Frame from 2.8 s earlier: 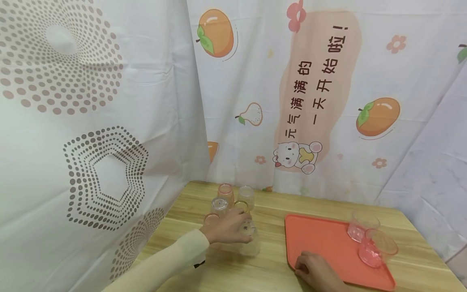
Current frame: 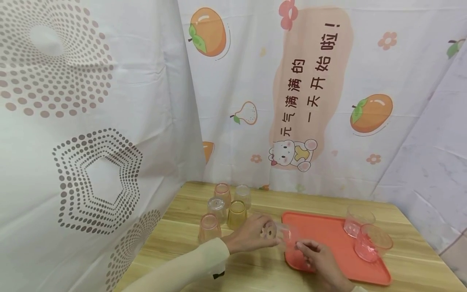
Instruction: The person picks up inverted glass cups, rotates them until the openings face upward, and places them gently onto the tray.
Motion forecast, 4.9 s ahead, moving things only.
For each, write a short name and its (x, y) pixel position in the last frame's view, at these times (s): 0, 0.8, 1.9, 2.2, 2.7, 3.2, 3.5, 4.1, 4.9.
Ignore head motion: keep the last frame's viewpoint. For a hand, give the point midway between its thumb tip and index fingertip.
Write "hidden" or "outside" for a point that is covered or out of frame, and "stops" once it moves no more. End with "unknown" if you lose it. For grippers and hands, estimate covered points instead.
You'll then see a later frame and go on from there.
clear glass cup: (282, 236) (294, 237) (311, 232) (315, 231) (323, 226) (328, 222) (331, 219) stops
left hand: (276, 235) (273, 249) (281, 260) stops
right hand: (296, 247) (304, 246) (319, 242) (323, 241) (333, 235) (336, 227) (337, 224) stops

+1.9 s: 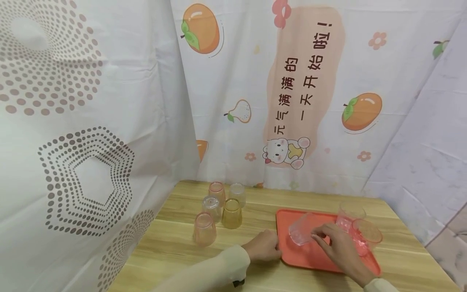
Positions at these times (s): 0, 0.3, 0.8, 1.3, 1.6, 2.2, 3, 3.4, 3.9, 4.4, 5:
clear glass cup: (304, 229) (309, 228) (317, 223) (321, 218) (324, 216) stops
right hand: (313, 238) (317, 237) (326, 231) (328, 223) (329, 220) (328, 217) (327, 219) (327, 218) (324, 228) (313, 246) (303, 257)

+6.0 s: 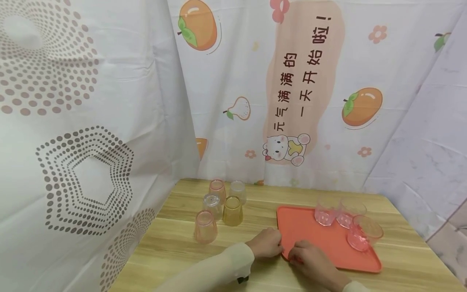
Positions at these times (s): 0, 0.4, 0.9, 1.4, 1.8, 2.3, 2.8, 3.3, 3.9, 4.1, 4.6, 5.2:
pink glass cup: (206, 226) (206, 226) (206, 226) (206, 226) (206, 226) (209, 227) (209, 226) (209, 226) (208, 226) (208, 226) (210, 228) (220, 233)
left hand: (277, 252) (276, 249) (258, 230) (233, 219) (216, 217) (209, 221) (209, 221) (209, 220) (208, 222) (208, 222) (210, 224) (218, 229)

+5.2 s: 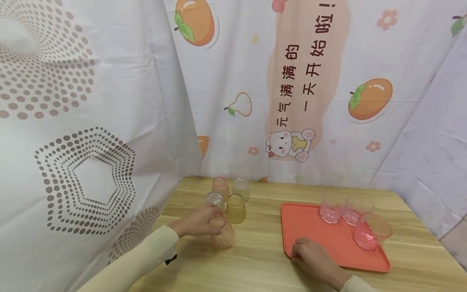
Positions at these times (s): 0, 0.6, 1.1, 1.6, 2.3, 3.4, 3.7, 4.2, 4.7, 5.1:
pink glass cup: (222, 232) (232, 232) (241, 233) (249, 235) (257, 237) (267, 240) (268, 238) (278, 235) (288, 231) (296, 231)
left hand: (221, 227) (230, 229) (239, 227) (246, 227) (254, 232) (259, 234) (260, 235) (262, 236) (263, 250) (270, 251)
right hand: (293, 264) (294, 264) (293, 264) (293, 264) (284, 254) (284, 244) (285, 242) (290, 237) (299, 234) (305, 234)

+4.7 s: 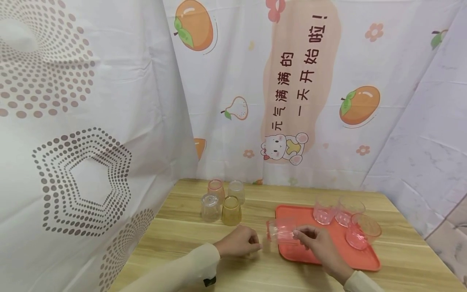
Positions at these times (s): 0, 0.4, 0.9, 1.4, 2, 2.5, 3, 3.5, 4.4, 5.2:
pink glass cup: (283, 231) (290, 231) (302, 228) (311, 227) (318, 227) (326, 226) (330, 226) (331, 226) stops
left hand: (259, 251) (266, 252) (273, 252) (276, 254) (276, 253) (276, 253) (276, 253) (277, 255) (276, 255) (274, 250)
right hand: (294, 234) (300, 234) (310, 231) (318, 231) (326, 233) (332, 234) (333, 234) (333, 234) (328, 231) (303, 250)

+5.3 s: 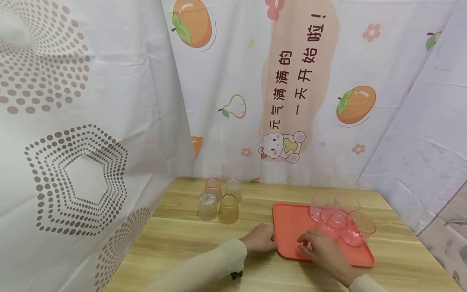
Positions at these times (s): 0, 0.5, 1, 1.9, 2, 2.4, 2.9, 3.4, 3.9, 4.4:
left hand: (272, 248) (271, 249) (271, 246) (254, 225) (250, 222) (234, 208) (213, 195) (207, 196) (209, 198) (211, 199)
right hand: (298, 249) (290, 256) (288, 262) (283, 262) stops

